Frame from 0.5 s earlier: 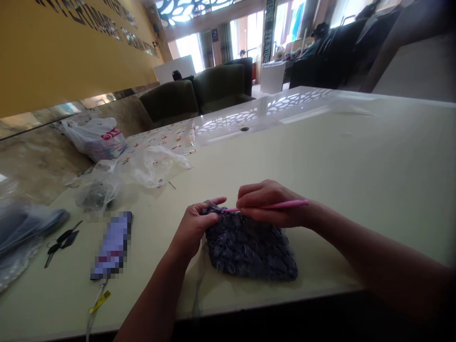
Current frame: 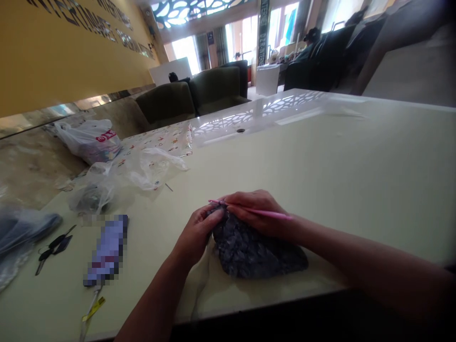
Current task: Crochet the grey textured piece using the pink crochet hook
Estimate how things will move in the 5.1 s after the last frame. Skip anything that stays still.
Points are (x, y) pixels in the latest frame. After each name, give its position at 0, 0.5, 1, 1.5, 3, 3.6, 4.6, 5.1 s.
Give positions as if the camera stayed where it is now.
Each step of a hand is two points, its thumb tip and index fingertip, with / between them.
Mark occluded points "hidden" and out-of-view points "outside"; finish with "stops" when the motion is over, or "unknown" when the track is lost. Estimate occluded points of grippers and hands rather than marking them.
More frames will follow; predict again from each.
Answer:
pink crochet hook: (255, 211) (254, 214) (252, 232) (261, 221) (262, 206) stops
grey textured crochet piece: (253, 248) (251, 246) (251, 250) (244, 259) (256, 253) (261, 253) (255, 253) (254, 250)
sheer grey ribbon yarn: (204, 276) (195, 277) (204, 281) (196, 285) (208, 202) (196, 276) (202, 272) (195, 271)
left hand: (226, 210)/(234, 203) (214, 204)/(203, 181) (229, 210)/(209, 185) (214, 215)/(212, 184) (195, 195)/(201, 187) (229, 226)/(221, 187) (210, 200)/(215, 190) (192, 192)/(205, 187)
right hand: (229, 210)/(225, 212) (230, 211)/(227, 213) (230, 207)/(233, 212) (233, 217)/(230, 219) (237, 202)/(232, 206) stops

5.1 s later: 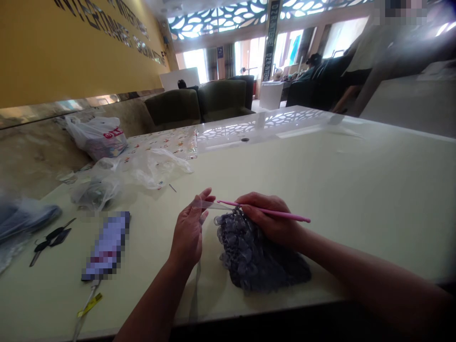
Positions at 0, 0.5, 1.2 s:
pink crochet hook: (264, 211) (263, 212) (286, 176)
grey textured crochet piece: (258, 253) (258, 253) (273, 210)
sheer grey ribbon yarn: (197, 271) (204, 267) (206, 229)
left hand: (199, 193)/(211, 190) (202, 194)/(225, 193) (186, 253)/(194, 233)
right hand: (242, 207)/(235, 210) (241, 208)/(234, 210) (266, 171)/(261, 175)

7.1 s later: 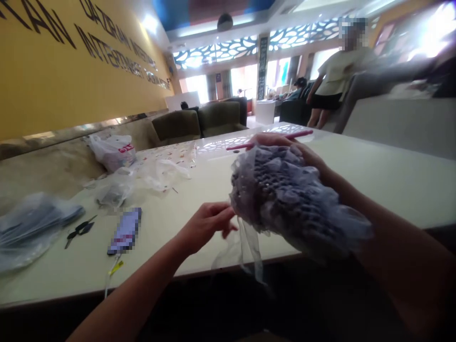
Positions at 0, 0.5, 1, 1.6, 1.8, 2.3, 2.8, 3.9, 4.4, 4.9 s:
pink crochet hook: hidden (291, 156) (256, 172) (258, 177) (258, 179) (257, 180) (256, 183) (252, 192) (251, 195) (254, 195)
grey textured crochet piece: hidden (294, 201) (261, 211) (256, 203) (254, 206) (249, 206) (249, 211) (246, 218) stops
sheer grey ribbon yarn: (246, 242) (223, 237) (202, 232) (215, 218) (222, 214) (222, 206) (229, 232) (227, 233) (225, 229) (222, 237)

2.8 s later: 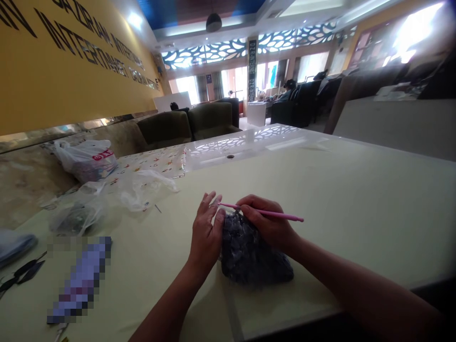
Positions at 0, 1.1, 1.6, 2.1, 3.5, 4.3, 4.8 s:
pink crochet hook: (261, 211) (256, 224) (254, 229) (259, 229) (250, 255) (252, 220) (251, 226)
grey textured crochet piece: (252, 252) (249, 265) (250, 266) (250, 266) (247, 262) (244, 262) (250, 264)
sheer grey ribbon yarn: (225, 285) (222, 287) (220, 286) (216, 294) (230, 301) (217, 305) (223, 311)
left hand: (221, 209)/(222, 195) (205, 205)/(222, 205) (235, 236)/(234, 218) (227, 241)/(231, 235) (231, 229)/(226, 209) (221, 226)/(221, 215) (220, 221)/(216, 203)
right hand: (242, 207)/(237, 215) (237, 219)/(229, 221) (233, 225)/(225, 226) (238, 234)/(232, 243) (229, 231)/(231, 234) (234, 223)/(233, 230) (231, 224)/(228, 229)

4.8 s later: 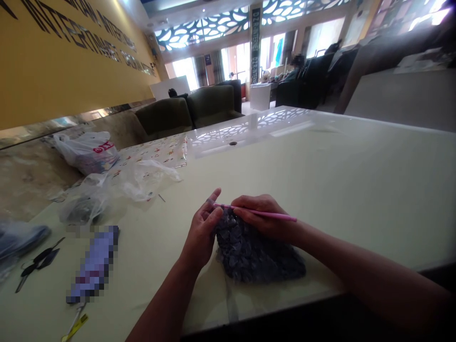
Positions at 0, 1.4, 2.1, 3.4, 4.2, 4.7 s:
pink crochet hook: (256, 212) hidden (247, 204) (251, 225) (263, 224) (256, 222)
grey textured crochet piece: (255, 249) (246, 243) (245, 240) (250, 248) (241, 263) (251, 265)
sheer grey ribbon yarn: (229, 293) (229, 288) (227, 287) (223, 284) (223, 313) (215, 310)
left hand: (223, 208)/(219, 190) (219, 208)/(212, 189) (217, 204)/(210, 191) (233, 215)/(214, 186) (215, 217)/(214, 188) (233, 222)/(230, 199)
right hand: (235, 211)/(232, 216) (229, 212)/(219, 213) (229, 228)/(228, 236) (234, 216)/(238, 222) (240, 223)/(237, 226) (235, 218)/(231, 219)

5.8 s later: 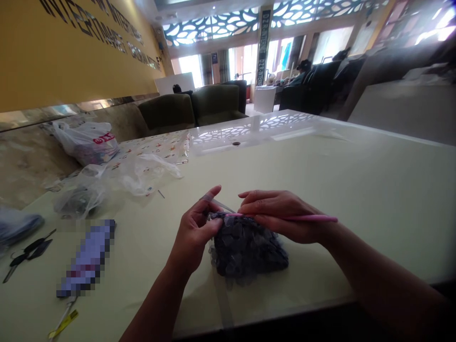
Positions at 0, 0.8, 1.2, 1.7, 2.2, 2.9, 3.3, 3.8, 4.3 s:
pink crochet hook: (279, 218) (263, 233) (277, 221) (271, 212) (259, 224) (270, 229) (258, 227) (270, 217) (265, 219)
grey textured crochet piece: (247, 247) (255, 257) (244, 248) (255, 243) (255, 256) (239, 263) (254, 269) (260, 260) (260, 264)
sheer grey ribbon yarn: (223, 296) (222, 287) (213, 296) (223, 290) (224, 291) (211, 314) (215, 308) (224, 286) (219, 272)
left hand: (223, 219)/(219, 188) (231, 225)/(227, 193) (218, 214)/(216, 188) (227, 212)/(231, 198) (236, 219)/(220, 189) (212, 218)/(220, 191) (237, 226)/(236, 200) (218, 206)/(229, 207) (195, 196)/(211, 190)
right hand: (255, 219)/(238, 223) (240, 225)/(239, 225) (249, 219)/(237, 221) (246, 208)/(240, 208) (235, 219)/(236, 224) (245, 224)/(242, 228) (236, 218)/(234, 217) (245, 209)/(239, 208) (241, 215)/(233, 215)

